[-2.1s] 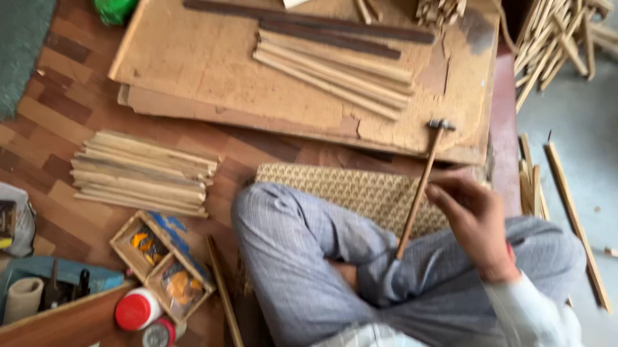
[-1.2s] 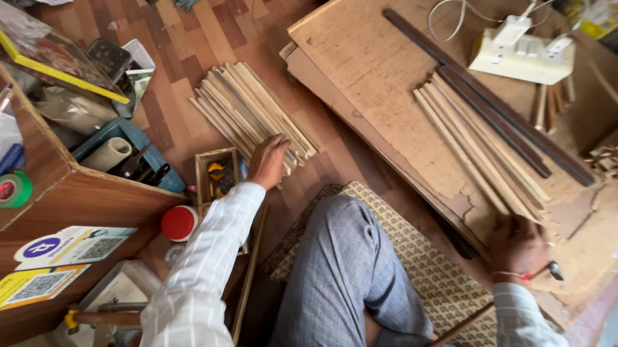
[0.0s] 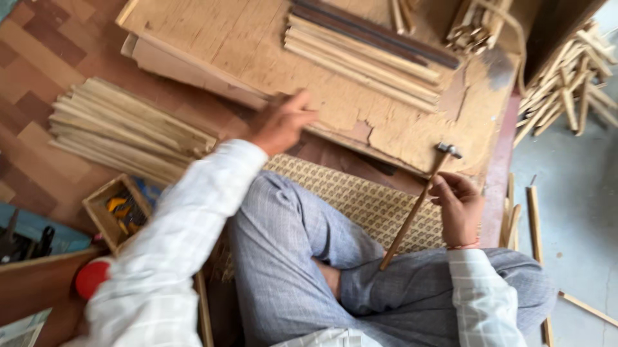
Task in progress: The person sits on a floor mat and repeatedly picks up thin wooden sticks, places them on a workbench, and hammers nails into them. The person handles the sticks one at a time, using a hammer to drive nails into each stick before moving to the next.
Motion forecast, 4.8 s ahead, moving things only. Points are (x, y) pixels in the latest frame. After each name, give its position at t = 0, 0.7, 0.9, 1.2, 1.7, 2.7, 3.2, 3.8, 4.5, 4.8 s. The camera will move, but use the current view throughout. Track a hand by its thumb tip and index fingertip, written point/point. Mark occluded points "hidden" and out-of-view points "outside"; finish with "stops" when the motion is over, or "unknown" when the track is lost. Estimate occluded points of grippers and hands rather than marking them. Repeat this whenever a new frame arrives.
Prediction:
small hammer with wooden handle: (417, 207) (410, 197) (411, 196) (413, 194) (408, 196) (399, 201) (398, 204) (403, 174) stops
thin wooden stick: (246, 92) (305, 101) (305, 101) (305, 101) (305, 101) (307, 98) (304, 98) stops
left hand: (296, 120)/(313, 119) (340, 104)/(336, 89) (181, 149)/(173, 139) (133, 209)/(134, 205) (138, 212)/(139, 203) (377, 117)/(379, 115) (377, 123)/(377, 121) (379, 128)/(379, 125) stops
right hand: (439, 179)/(438, 176) (403, 199)/(409, 191) (410, 194)/(411, 187) (411, 191)/(414, 187) (404, 195)/(406, 188) (392, 201)/(389, 199) (389, 217)/(378, 215) (397, 207)/(403, 199) (396, 210)/(402, 203) (397, 212)/(401, 208)

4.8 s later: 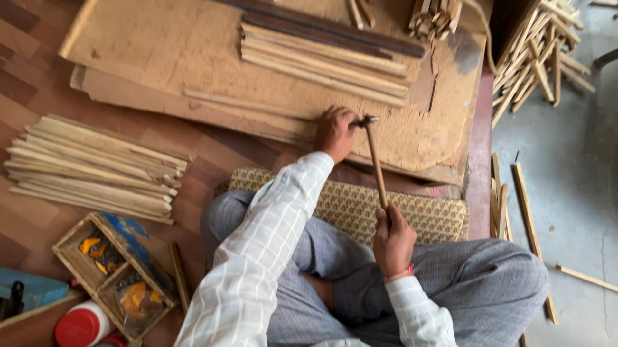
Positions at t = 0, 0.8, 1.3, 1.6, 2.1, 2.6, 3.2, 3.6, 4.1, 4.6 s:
small hammer with wooden handle: (379, 177) (376, 175) (386, 172) (398, 180) (397, 184) (406, 189) (393, 180) (389, 182) stops
thin wooden stick: (268, 108) (269, 109) (269, 109) (375, 15) (276, 114) stops
left hand: (356, 124)/(356, 124) (354, 130)/(354, 122) (349, 123)/(354, 121) (344, 34)/(348, 28) (200, 82)/(189, 90) (99, 204)/(92, 207) (115, 241)/(117, 232) (118, 243)/(111, 248) (113, 247)/(116, 239) (104, 238)/(98, 239)
right hand: (382, 212)/(386, 207) (382, 209)/(387, 202) (384, 208)/(384, 203) (388, 206)/(380, 204) (389, 205)/(382, 203) (400, 199)/(391, 198) (387, 205)/(381, 204) (384, 206)/(375, 203) stops

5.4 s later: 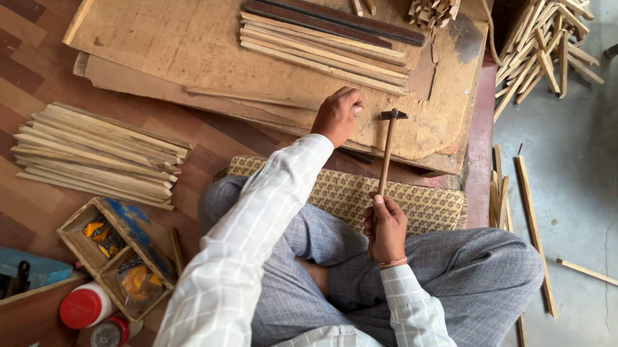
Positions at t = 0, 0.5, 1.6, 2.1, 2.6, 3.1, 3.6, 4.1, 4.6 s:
small hammer with wooden handle: (384, 175) (383, 179) (379, 164) (377, 163) (378, 167) (376, 168) (379, 163) (378, 166) (410, 176)
thin wooden stick: (268, 100) (268, 99) (266, 99) (266, 99) (266, 100) (267, 100) (266, 100) (267, 100) (298, 93)
left hand: (356, 107)/(358, 107) (354, 109)/(356, 109) (357, 114)/(360, 114) (358, 114)/(360, 112) (357, 116)/(359, 114) (359, 118)/(361, 114) (358, 117)/(361, 114) (358, 118)/(359, 114) (384, 110)/(388, 111)
right hand: (380, 197)/(370, 194) (379, 198)/(368, 195) (375, 200)/(380, 193) (374, 201)/(381, 194) (373, 202)/(377, 196) (374, 201)/(380, 195) (376, 201)/(379, 195) (374, 201)/(376, 196) (394, 201)/(387, 202)

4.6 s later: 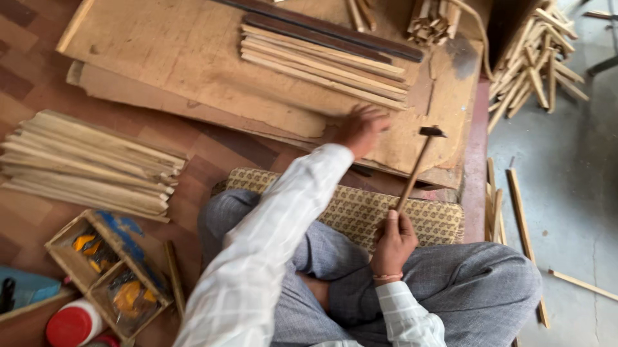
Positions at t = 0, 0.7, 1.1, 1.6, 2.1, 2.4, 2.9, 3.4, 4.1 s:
small hammer with wooden handle: (408, 188) (385, 193) (385, 196) (381, 194) (379, 197) (378, 197) (387, 193) (389, 192) (385, 189)
thin wooden stick: (299, 106) (323, 90) (323, 90) (323, 90) (323, 90) (323, 90) hidden hidden hidden
thin wooden stick: hidden hidden (115, 132) (145, 132) (274, 112) (281, 118) stops
left hand: (383, 123)/(387, 123) (183, 142)/(189, 134) (185, 163)/(187, 158) (210, 143)/(212, 137) (359, 131)/(364, 128) (330, 124)/(330, 110) (94, 224)/(102, 221) (114, 240)/(118, 232) (129, 192)/(126, 188)
right hand: (393, 213)/(386, 214) (379, 212)/(370, 212) (381, 213)/(371, 212) (377, 212)/(367, 211) (375, 213)/(365, 211) (376, 213)/(363, 213) (386, 206)/(373, 208) (386, 207)/(374, 210) (381, 209)/(371, 211)

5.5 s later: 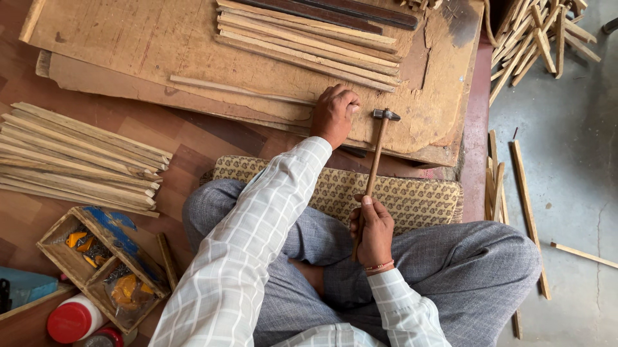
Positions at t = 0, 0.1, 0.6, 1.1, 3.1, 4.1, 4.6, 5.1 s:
small hammer with wooden handle: (372, 181) (374, 179) (379, 162) (378, 164) (383, 172) (395, 177) (390, 177) (383, 173)
right hand: (368, 198)/(356, 198) (370, 198)/(359, 196) (374, 197)/(377, 191) (377, 199)/(381, 191) (377, 190)/(368, 188) (394, 185)/(380, 185) (387, 188)/(375, 189) (376, 191)/(368, 190)

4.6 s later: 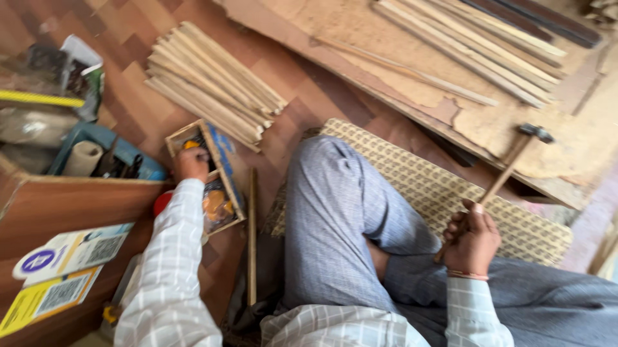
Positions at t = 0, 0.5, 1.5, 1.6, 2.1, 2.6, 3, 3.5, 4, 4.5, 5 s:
small hammer with wooden handle: (489, 196) (483, 189) (476, 192) (477, 192) (477, 192) (489, 167) (499, 166) (494, 165) (507, 169) (528, 182) (489, 197)
thin wooden stick: (406, 71) (406, 71) (386, 67) (385, 68) (387, 68) (384, 69) (382, 69) (382, 69) (382, 68) (450, 55) (452, 60)
left hand: (203, 152)/(208, 150) (244, 119)/(243, 108) (477, 97)/(479, 97) (476, 97)/(479, 97) (479, 98)/(482, 98) (478, 103)/(481, 103) (480, 106)/(482, 104) (482, 103)/(481, 105) (477, 109)/(483, 101) (532, 106)/(549, 96) (301, 82)/(303, 79)
right hand: (480, 206)/(465, 202) (469, 204)/(459, 200) (464, 206)/(450, 201) (464, 206)/(450, 201) (464, 207)/(451, 201) (476, 199)/(483, 195) (479, 200)/(486, 195) (474, 200)/(483, 197) (481, 200)/(484, 196) (497, 203)/(487, 207) (480, 207)/(465, 205)

